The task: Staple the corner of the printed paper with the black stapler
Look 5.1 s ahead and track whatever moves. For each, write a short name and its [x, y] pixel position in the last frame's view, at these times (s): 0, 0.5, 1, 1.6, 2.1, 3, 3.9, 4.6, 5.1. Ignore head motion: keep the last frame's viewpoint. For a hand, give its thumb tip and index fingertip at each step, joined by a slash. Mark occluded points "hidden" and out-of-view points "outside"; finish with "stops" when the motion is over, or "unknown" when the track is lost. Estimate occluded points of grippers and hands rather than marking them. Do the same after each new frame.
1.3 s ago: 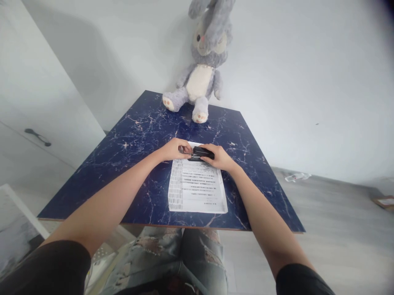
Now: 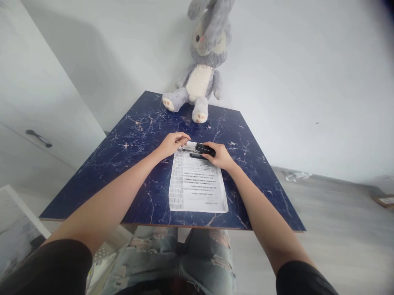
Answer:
black stapler: [202, 151] [202, 151] [202, 151] [202, 151] [202, 151] [202, 151] [204, 153] [193, 155] [209, 163]
printed paper: [198, 180] [198, 180] [198, 180] [198, 180] [198, 180] [198, 180] [198, 180] [198, 180] [214, 186]
left hand: [189, 141]/[190, 141] [189, 141]/[191, 140] [189, 140]/[189, 141] [191, 147]/[191, 145] [190, 153]/[191, 149] [188, 154]/[189, 151] [191, 157]/[192, 149] [187, 154]/[190, 146] [185, 151]/[190, 146]
right hand: [203, 155]/[202, 147] [203, 155]/[202, 147] [203, 155]/[202, 148] [203, 155]/[202, 147] [203, 155]/[202, 147] [203, 155]/[202, 148] [203, 158]/[201, 150] [190, 162]/[192, 154] [205, 167]/[206, 159]

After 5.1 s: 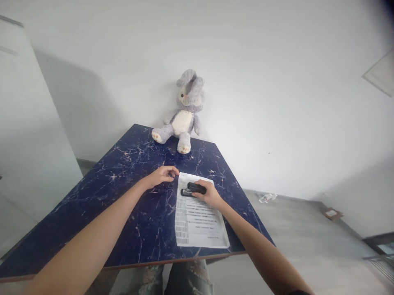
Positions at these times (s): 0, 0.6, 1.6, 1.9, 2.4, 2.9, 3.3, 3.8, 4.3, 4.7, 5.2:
black stapler: [195, 190] [182, 202] [182, 202] [182, 202] [182, 202] [182, 202] [182, 202] [182, 202] [182, 202] [184, 194] [230, 178]
printed paper: [199, 213] [210, 216] [158, 219] [186, 227] [189, 231] [186, 215] [185, 218] [178, 219] [182, 211] [181, 209] [185, 201]
left hand: [173, 180]/[178, 176] [157, 166]/[157, 163] [135, 152]/[128, 166] [161, 171]/[147, 174] [166, 188]/[170, 193] [166, 187]/[169, 192] [165, 187]/[169, 192] [167, 179]/[171, 183] [174, 177]/[173, 175] [173, 175]/[172, 175] [175, 168]/[171, 167]
right hand: [191, 194]/[191, 187] [199, 178]/[200, 170] [152, 177]/[152, 165] [176, 184]/[173, 174] [177, 185]/[174, 175] [178, 184]/[173, 174] [179, 182]/[173, 175] [180, 176]/[178, 169] [195, 177]/[189, 179] [181, 201]/[177, 184] [226, 175]/[228, 171]

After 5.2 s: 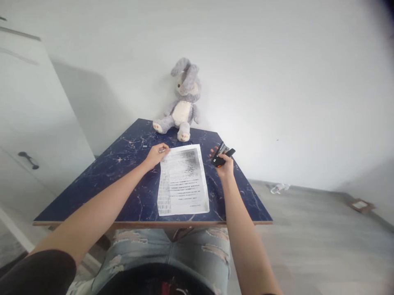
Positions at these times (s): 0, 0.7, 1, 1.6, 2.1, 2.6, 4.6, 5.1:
black stapler: [223, 156] [207, 163] [207, 163] [209, 174] [205, 175] [202, 171] [222, 169] [179, 162]
printed paper: [183, 180] [182, 181] [182, 180] [180, 173] [178, 178] [175, 183] [174, 178] [177, 181]
left hand: [172, 150]/[169, 151] [172, 150]/[170, 151] [171, 149]/[169, 150] [167, 146]/[165, 147] [169, 149]/[168, 150] [181, 163]/[182, 162] [189, 183]/[194, 172] [164, 151]/[168, 153]
right hand: [220, 154]/[223, 151] [207, 152]/[203, 155] [204, 155]/[202, 155] [201, 162]/[205, 170] [200, 176]/[203, 175] [193, 174]/[198, 176] [220, 171]/[221, 165] [176, 164]/[177, 157]

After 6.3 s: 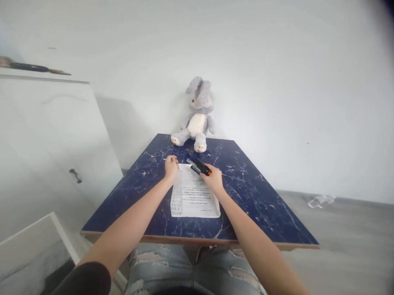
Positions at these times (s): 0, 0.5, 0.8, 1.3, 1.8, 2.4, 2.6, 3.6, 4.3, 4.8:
black stapler: [200, 167] [200, 175] stops
left hand: [178, 159]/[178, 159] [200, 168]/[201, 162] [203, 174]/[204, 167] [167, 164]/[170, 160] [172, 158]/[175, 155] [198, 167]/[196, 163] [194, 163]/[194, 161] [190, 173]/[189, 171] stops
right hand: [202, 175]/[198, 166] [199, 171]/[193, 165] [199, 173]/[192, 170] [231, 173]/[227, 170] [227, 169]/[223, 163] [202, 172]/[199, 163] [197, 175]/[197, 163] [199, 178]/[197, 173] stops

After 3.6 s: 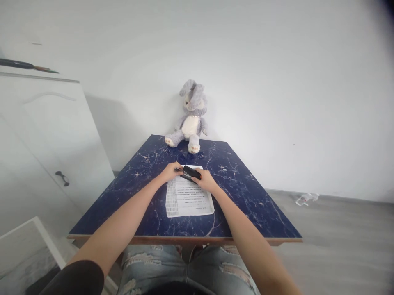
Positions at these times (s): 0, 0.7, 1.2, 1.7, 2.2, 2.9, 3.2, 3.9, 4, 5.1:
black stapler: [191, 174] [190, 174] [191, 174] [194, 173] [184, 176] [177, 182] [177, 182] [177, 182] [177, 182] [201, 175]
printed paper: [189, 193] [189, 193] [189, 193] [189, 193] [189, 193] [219, 206] [198, 208] [186, 201] [195, 201] [198, 200]
left hand: [185, 173]/[184, 172] [184, 175]/[183, 173] [183, 173]/[184, 171] [186, 175]/[191, 165] [174, 158]/[177, 156] [161, 149]/[162, 162] [139, 148]/[140, 161] [134, 147]/[136, 161] [142, 148]/[141, 161] [186, 191]/[194, 173]
right hand: [193, 178]/[191, 173] [193, 179]/[191, 174] [194, 177]/[192, 173] [197, 175]/[194, 170] [185, 178]/[185, 173] [222, 174]/[223, 170] [192, 173]/[193, 166] [184, 170]/[186, 163] [191, 171]/[193, 164] [199, 181]/[200, 179]

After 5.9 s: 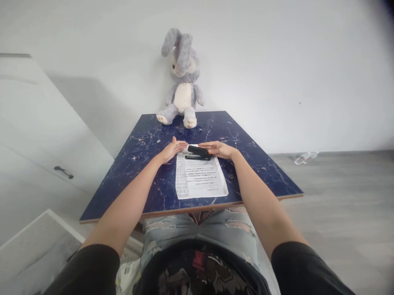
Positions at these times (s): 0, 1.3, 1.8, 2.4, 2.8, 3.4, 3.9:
black stapler: [198, 153] [199, 144] [198, 150] stops
left hand: [175, 134]/[187, 144] [174, 137]/[175, 138] [189, 150]/[188, 149] [158, 144]/[159, 139] [161, 145]/[163, 144] [169, 141]/[169, 137] [173, 135]/[175, 137]
right hand: [208, 153]/[199, 145] [199, 148]/[199, 145] [194, 147]/[192, 141] [221, 136]/[220, 137] [221, 137]/[219, 137] [221, 138]/[218, 137] [218, 139]/[215, 139]

